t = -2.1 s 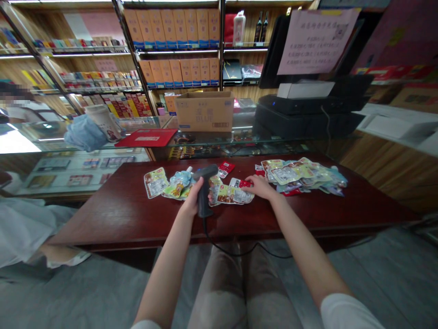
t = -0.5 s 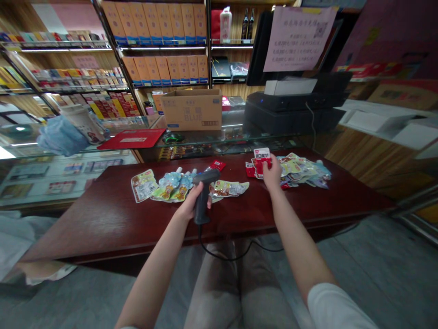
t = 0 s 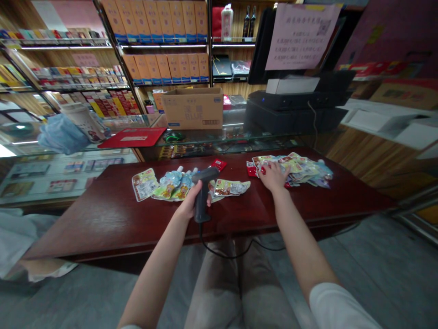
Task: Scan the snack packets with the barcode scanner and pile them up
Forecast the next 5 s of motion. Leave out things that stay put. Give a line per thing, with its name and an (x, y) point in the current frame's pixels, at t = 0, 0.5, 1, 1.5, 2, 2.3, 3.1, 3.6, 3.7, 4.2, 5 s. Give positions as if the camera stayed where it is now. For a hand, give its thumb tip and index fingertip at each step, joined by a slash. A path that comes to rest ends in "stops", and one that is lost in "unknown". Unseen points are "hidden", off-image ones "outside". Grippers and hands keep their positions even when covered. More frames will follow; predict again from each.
black barcode scanner: (203, 190) (196, 186) (194, 185) (195, 185) (199, 188) (203, 190) (198, 187) (195, 186) (195, 186) (196, 186) (199, 188)
red and white snack packet: (218, 165) (218, 165) (221, 166) (229, 165) (247, 156) (244, 155) (267, 158) (266, 164) stops
flat yellow and white snack packet: (232, 187) (232, 187) (232, 187) (232, 187) (232, 187) (232, 187) (232, 187) (232, 187) (229, 186) (240, 159) (240, 156)
left hand: (202, 181)/(212, 188) (191, 175)/(204, 185) (190, 176)/(203, 185) (191, 177)/(203, 185) (197, 179)/(207, 187) (202, 182)/(212, 190) (195, 178)/(207, 187) (192, 176)/(203, 185) (192, 175)/(203, 185) (193, 176)/(203, 185) (198, 178)/(207, 188)
right hand: (262, 168)/(262, 165) (237, 167)/(231, 162) (226, 171)/(229, 170) (230, 172)/(230, 166) (247, 153)/(247, 152) (246, 152)/(246, 151) (268, 156)/(271, 152) (229, 179)/(230, 173) (229, 188)/(228, 179) (237, 159)/(238, 154) (243, 149)/(241, 150)

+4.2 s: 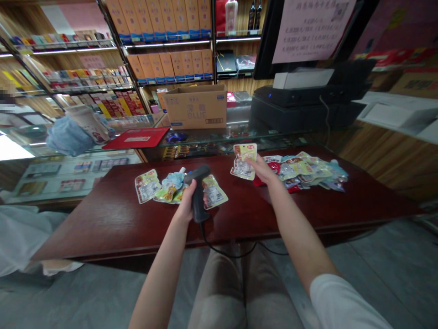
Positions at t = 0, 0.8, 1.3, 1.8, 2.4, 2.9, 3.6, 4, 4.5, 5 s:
black barcode scanner: (198, 189) (201, 192) (199, 192) (196, 190) (184, 181) (180, 191) (215, 190) (220, 191) (226, 193) (204, 191)
flat yellow and white snack packet: (244, 161) (245, 157) (248, 157) (259, 164) (255, 167) (255, 167) hidden hidden hidden hidden
flat yellow and white snack packet: (213, 192) (213, 192) (213, 192) (213, 192) (213, 192) (213, 189) (250, 157) (249, 157) (249, 157) (254, 164)
left hand: (195, 179)/(205, 188) (200, 181)/(210, 191) (196, 181)/(208, 190) (192, 180)/(204, 187) (183, 172)/(191, 178) (179, 182)/(186, 186) (219, 183)/(219, 190) (225, 185)/(223, 191) (231, 187)/(231, 192) (205, 185)/(208, 187)
right hand: (241, 160)/(242, 155) (247, 149)/(246, 150) (250, 150)/(247, 152) (264, 157)/(268, 153) (217, 179)/(221, 174) (214, 190)/(219, 182) (252, 155)/(251, 151) (252, 154)/(251, 150) (252, 152)/(250, 150) (259, 159)/(261, 155)

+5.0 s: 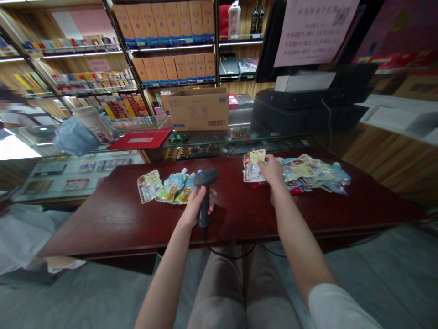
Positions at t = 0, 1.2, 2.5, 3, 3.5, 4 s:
black barcode scanner: (205, 192) (166, 195) (216, 184) (225, 187) (222, 187) (220, 186)
blue and purple spouted pouch: hidden (197, 186) (254, 163) (253, 163) (254, 169) (248, 174)
left hand: (206, 186)/(209, 188) (160, 190)/(174, 192) (217, 175)/(223, 183) (227, 179)/(231, 188) (224, 179)/(229, 182) (223, 180)/(224, 182)
right hand: (260, 161)/(262, 157) (201, 181)/(207, 177) (255, 163)/(261, 155) (255, 164)/(258, 156) (258, 167)/(263, 155) (254, 171)/(254, 168)

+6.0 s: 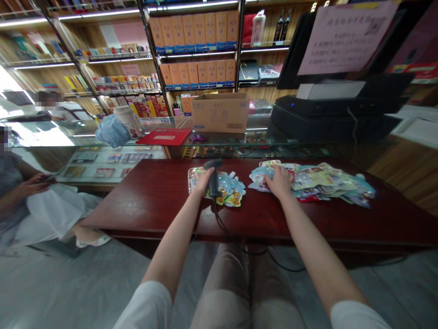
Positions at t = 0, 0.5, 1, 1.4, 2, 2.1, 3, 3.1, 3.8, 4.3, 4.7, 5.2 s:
black barcode scanner: hidden (217, 169) (233, 175) (246, 179) (248, 183) (246, 181) (233, 174) (233, 174) (233, 174) stops
blue and green spouted pouch: (223, 186) (231, 185) (250, 172) (271, 166) (271, 167) (273, 166) (315, 193) stops
blue and green spouted pouch: (235, 193) (235, 193) (235, 193) (235, 193) (235, 193) (235, 193) (235, 193) (235, 193) (235, 193) (235, 193) (235, 193) (270, 171)
right hand: (267, 174)/(270, 167) (237, 182)/(243, 181) (255, 167)/(260, 166) (279, 159)/(282, 158) (277, 160)/(281, 158) (279, 161)/(283, 158) (265, 178)/(260, 174) (266, 178)/(261, 174) (279, 181)/(273, 179) (271, 179)/(269, 176) (249, 186)/(253, 187) (271, 171)/(271, 166)

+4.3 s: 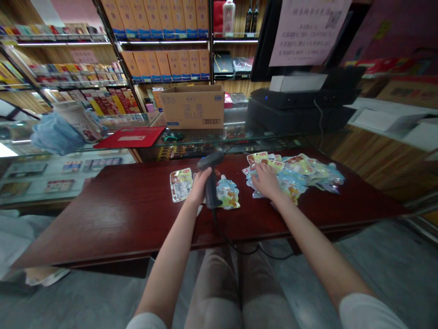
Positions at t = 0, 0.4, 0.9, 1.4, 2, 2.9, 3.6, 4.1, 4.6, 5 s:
black barcode scanner: (210, 176) (206, 175) (207, 176) (223, 187) (222, 184) (203, 175) (181, 181) (183, 182) (201, 192) (204, 193)
blue and green spouted pouch: (228, 193) (228, 193) (248, 173) (256, 168) (265, 161) (272, 170) (270, 174) stops
flat yellow and white snack packet: (208, 185) (208, 185) (208, 185) (208, 185) (208, 185) (208, 185) (194, 190) (221, 174) (245, 160) (245, 160)
left hand: (211, 167)/(217, 173) (206, 165)/(213, 170) (207, 166)/(214, 172) (228, 179)/(229, 184) (228, 177)/(228, 179) (202, 165)/(209, 171) (180, 173)/(188, 179) (182, 173)/(190, 178) (205, 186)/(210, 187) (209, 187)/(212, 191)
right hand: (252, 175)/(250, 172) (230, 185)/(235, 185) (250, 167)/(251, 162) unknown

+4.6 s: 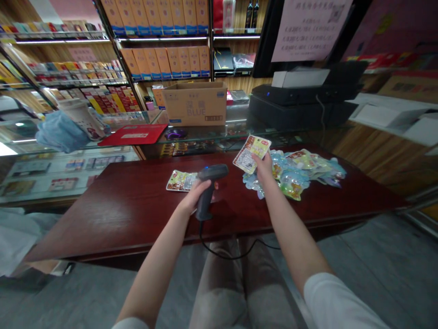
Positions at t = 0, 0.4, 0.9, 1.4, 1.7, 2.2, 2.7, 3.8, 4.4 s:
black barcode scanner: (207, 186) (210, 188) (207, 185) (195, 179) (193, 178) (190, 177) (172, 185) (231, 187) (231, 188)
flat yellow and white snack packet: (251, 154) (251, 154) (252, 155) (260, 162) (256, 162) (253, 165) (253, 165) hidden hidden
flat yellow and white snack packet: (181, 181) (181, 181) (181, 181) (181, 181) (181, 181) (181, 181) (195, 181) (252, 152) (251, 155)
left hand: (211, 180)/(216, 182) (215, 181)/(217, 186) (210, 178)/(214, 180) (194, 170)/(201, 174) (191, 169)/(200, 174) (188, 170)/(197, 175) (170, 177)/(179, 182) (238, 180)/(238, 184) (239, 181)/(238, 186)
right hand: (251, 155)/(256, 150) (251, 154)/(256, 151) (253, 155)/(260, 148) (262, 162)/(264, 154) (251, 166)/(251, 163) (237, 169)/(233, 163) (195, 182)/(196, 170) (253, 160)/(254, 152) (253, 159)/(251, 155)

